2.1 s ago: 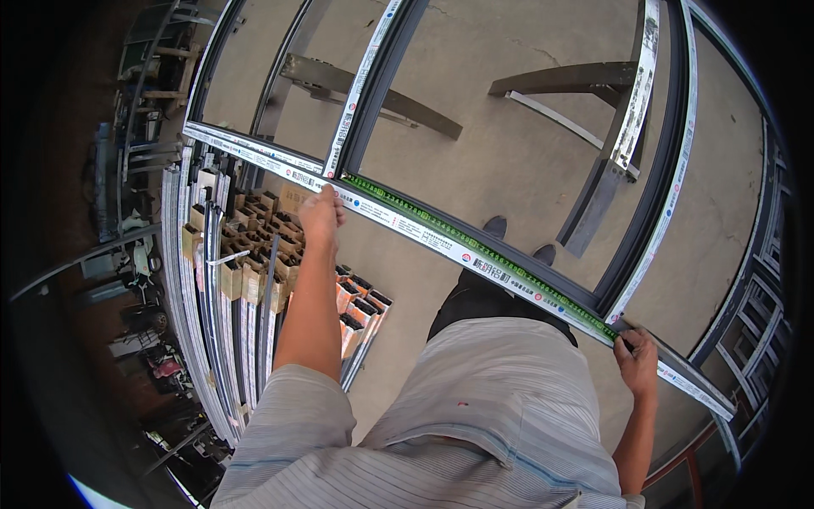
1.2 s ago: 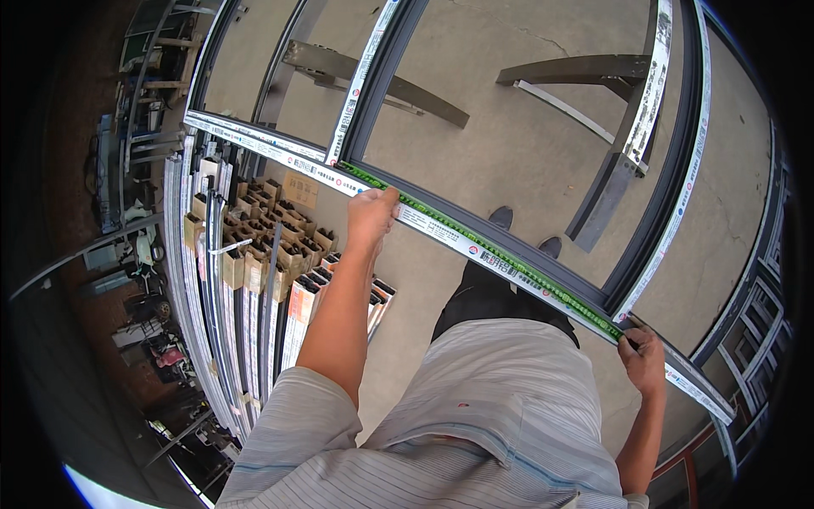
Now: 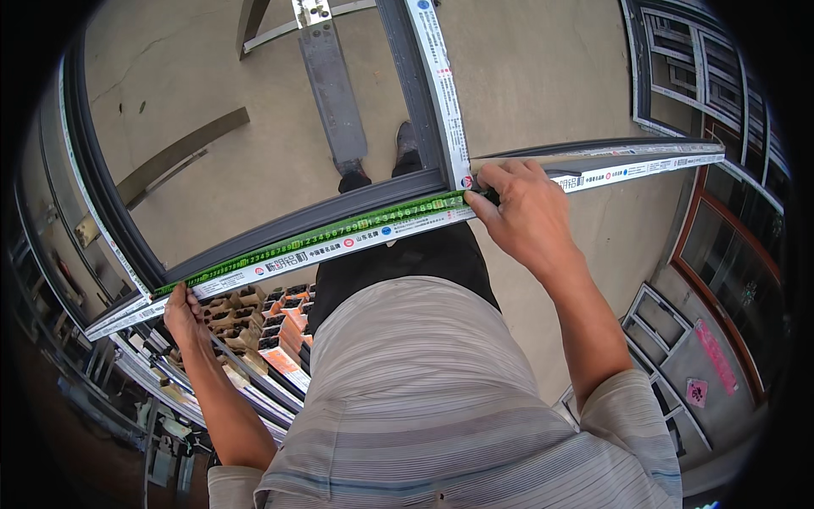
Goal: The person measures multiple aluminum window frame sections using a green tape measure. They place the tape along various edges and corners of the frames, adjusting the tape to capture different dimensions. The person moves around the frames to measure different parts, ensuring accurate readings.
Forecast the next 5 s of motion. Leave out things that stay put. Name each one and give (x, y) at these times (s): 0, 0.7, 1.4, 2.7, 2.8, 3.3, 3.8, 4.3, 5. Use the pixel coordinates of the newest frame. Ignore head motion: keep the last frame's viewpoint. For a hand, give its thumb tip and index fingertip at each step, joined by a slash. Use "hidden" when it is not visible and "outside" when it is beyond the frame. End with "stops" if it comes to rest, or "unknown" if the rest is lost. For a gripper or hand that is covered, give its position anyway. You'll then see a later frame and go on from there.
green tape measure: (333, 230) (339, 232) (342, 231) (334, 227) (331, 226) (312, 229) (292, 228) (408, 166) (631, 125)
left hand: (178, 280)/(185, 289) (175, 282)/(182, 291) (175, 283)/(181, 293) (178, 279)/(185, 287) (179, 278)/(187, 286) (183, 269)/(191, 280) (180, 263)/(186, 272) (253, 192)/(276, 194) (630, 152)/(628, 131)
right hand: (478, 197)/(482, 182) (474, 199)/(482, 183) (470, 198)/(482, 183) (469, 192)/(481, 183) (469, 192)/(482, 182) (467, 187)/(482, 180) (459, 185)/(473, 172) (565, 217)/(572, 217) (621, 254)/(618, 261)

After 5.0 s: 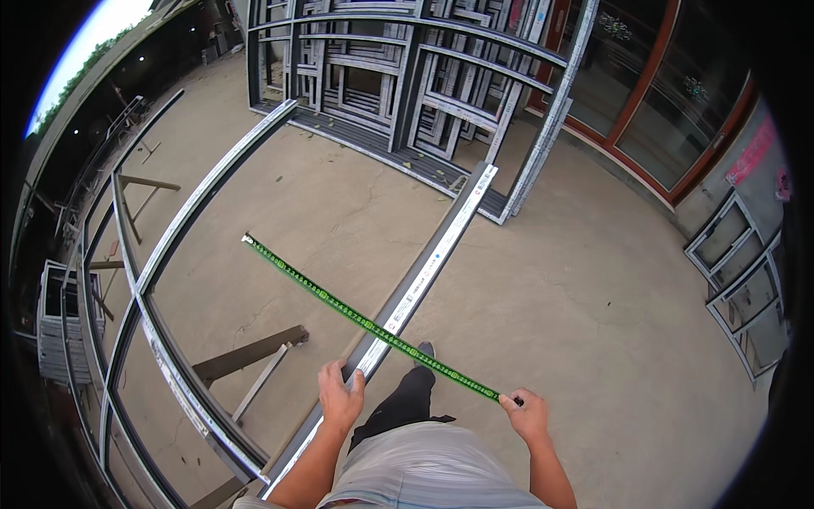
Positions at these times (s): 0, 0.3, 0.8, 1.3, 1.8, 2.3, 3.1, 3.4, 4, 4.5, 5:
green tape measure: (379, 331) (433, 273) (480, 210) (465, 172) (440, 168) (417, 178) (370, 190) (318, 218) (255, 284) (175, 312) (138, 317)
left hand: (358, 373)/(345, 363) (411, 296)/(399, 290) (448, 227)/(436, 228) (445, 204)/(439, 228) (465, 194)/(471, 217) (468, 196)/(477, 218) (371, 148)/(375, 157) (317, 173)/(326, 178) (250, 252)/(261, 254) (167, 288)/(178, 290) (132, 306)/(141, 303)
right hand: (503, 398)/(513, 402) (542, 349)/(550, 356) (576, 270)/(582, 276) (563, 183)/(570, 186) (537, 154)/(543, 154) (461, 120)/(464, 119) (390, 127)/(392, 126) (344, 141)/(347, 139) (278, 196)/(279, 203) (223, 214)/(227, 216) (181, 239)/(188, 234)

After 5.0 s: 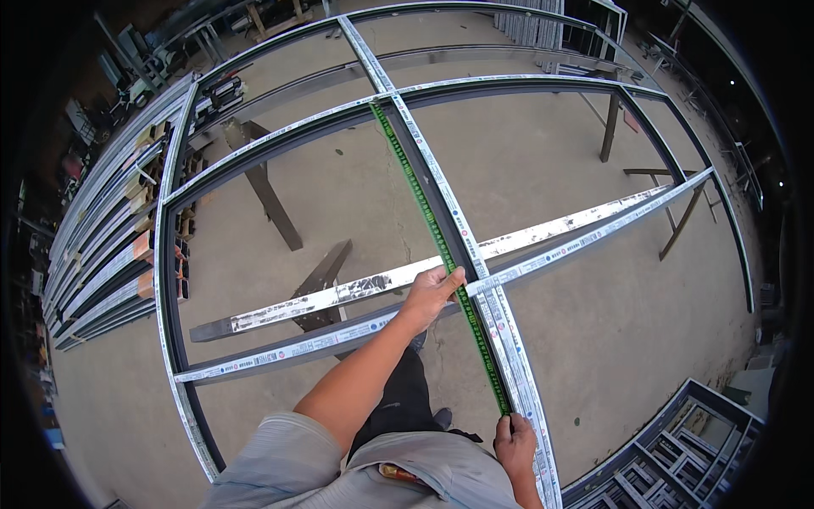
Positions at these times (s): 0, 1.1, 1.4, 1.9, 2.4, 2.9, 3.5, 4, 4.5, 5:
green tape measure: (448, 261) (439, 203) (435, 195) (456, 241) (468, 270) stops
left hand: (462, 269)/(465, 284) (442, 203)/(453, 220) (438, 195)/(448, 215) (436, 185)/(448, 199) (431, 180)/(441, 191) stops
right hand: (506, 418)/(507, 427) (502, 383)/(504, 388) (500, 375)/(502, 378) (500, 365)/(502, 365) (499, 358)/(503, 360) (497, 352)/(502, 358) stops

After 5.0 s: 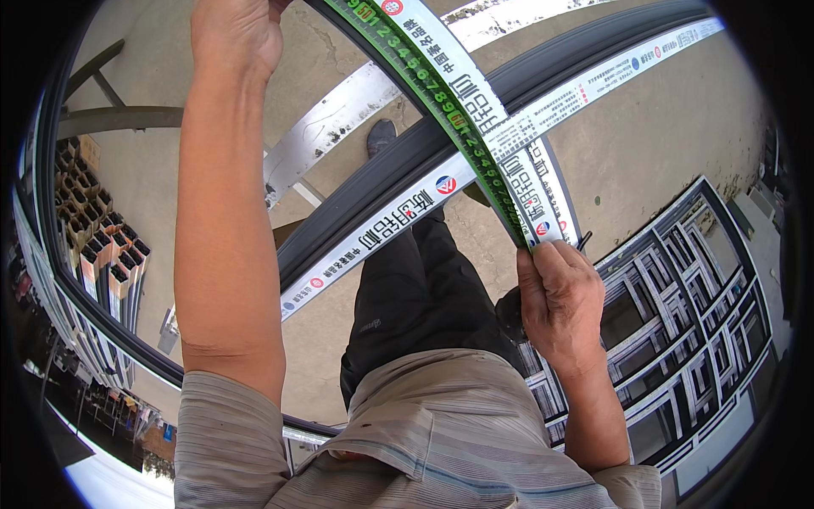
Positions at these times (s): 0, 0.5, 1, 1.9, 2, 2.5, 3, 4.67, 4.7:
green tape measure: (443, 104) (439, 101) (437, 92) outside outside outside outside (438, 92) (438, 93)
right hand: (525, 255)/(545, 278) (522, 259)/(540, 274) (524, 258)/(539, 273) (526, 254)/(531, 264) (526, 255)/(532, 264) (525, 255)/(531, 269) (526, 255)/(531, 268) (532, 255)/(552, 272) (532, 254)/(551, 272)

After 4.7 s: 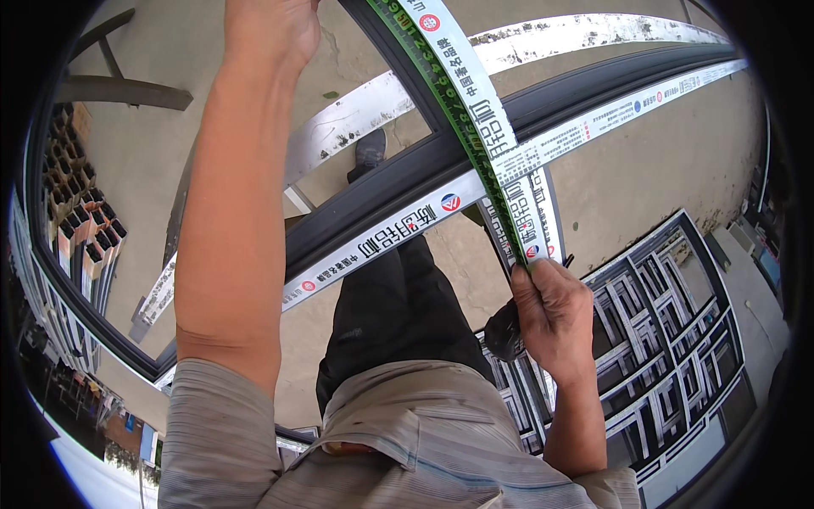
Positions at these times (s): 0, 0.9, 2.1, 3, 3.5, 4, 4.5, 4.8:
green tape measure: (454, 112) (458, 119) (392, 161) (490, 286) (550, 382) (575, 364) (593, 360) (601, 351)
left hand: outside outside (399, 207)/(403, 221) (500, 306)/(494, 247) (562, 382)/(577, 345) (559, 387)/(566, 375) (555, 384)/(554, 376) (557, 379)/(547, 371)
right hand: (517, 274)/(534, 293) (517, 272)/(535, 292) (510, 340)/(511, 337) (486, 387)/(486, 385) (484, 410)/(482, 405) (493, 422)/(487, 421) (523, 414)/(515, 415) (541, 406)/(537, 408)

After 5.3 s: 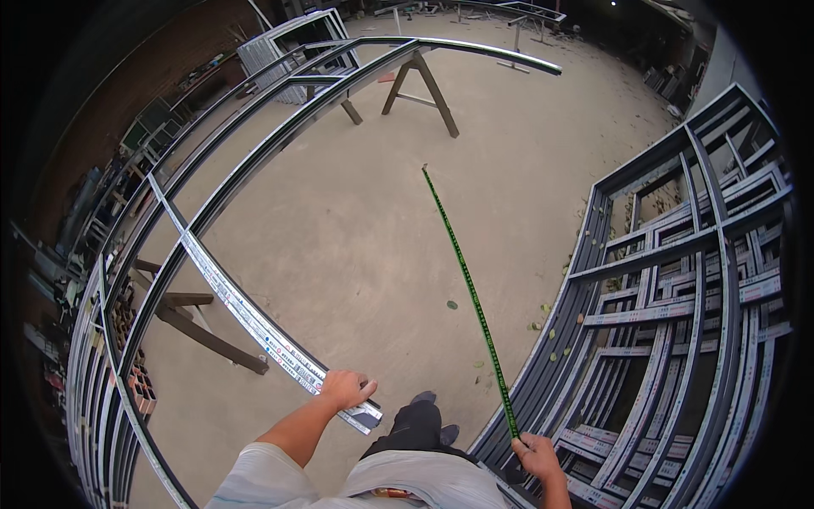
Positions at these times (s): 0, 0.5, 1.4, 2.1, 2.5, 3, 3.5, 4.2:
green tape measure: (480, 309) (477, 256) (429, 144) (397, 104) (376, 88) (352, 83) (345, 86) (334, 99)
left hand: (376, 383)/(362, 391) (379, 397)/(362, 410) (403, 298)/(411, 305) (374, 203)/(379, 209) (341, 146)/(347, 150) (336, 130)/(340, 133) (321, 101)/(322, 105) (317, 88)/(315, 92)
right hand: (515, 442)/(523, 451) (544, 369)/(553, 377) (510, 193)/(518, 200) (454, 124)/(462, 129) (425, 103)/(433, 106) (401, 88)/(406, 91) (390, 85)/(394, 87) (375, 87)/(378, 85)

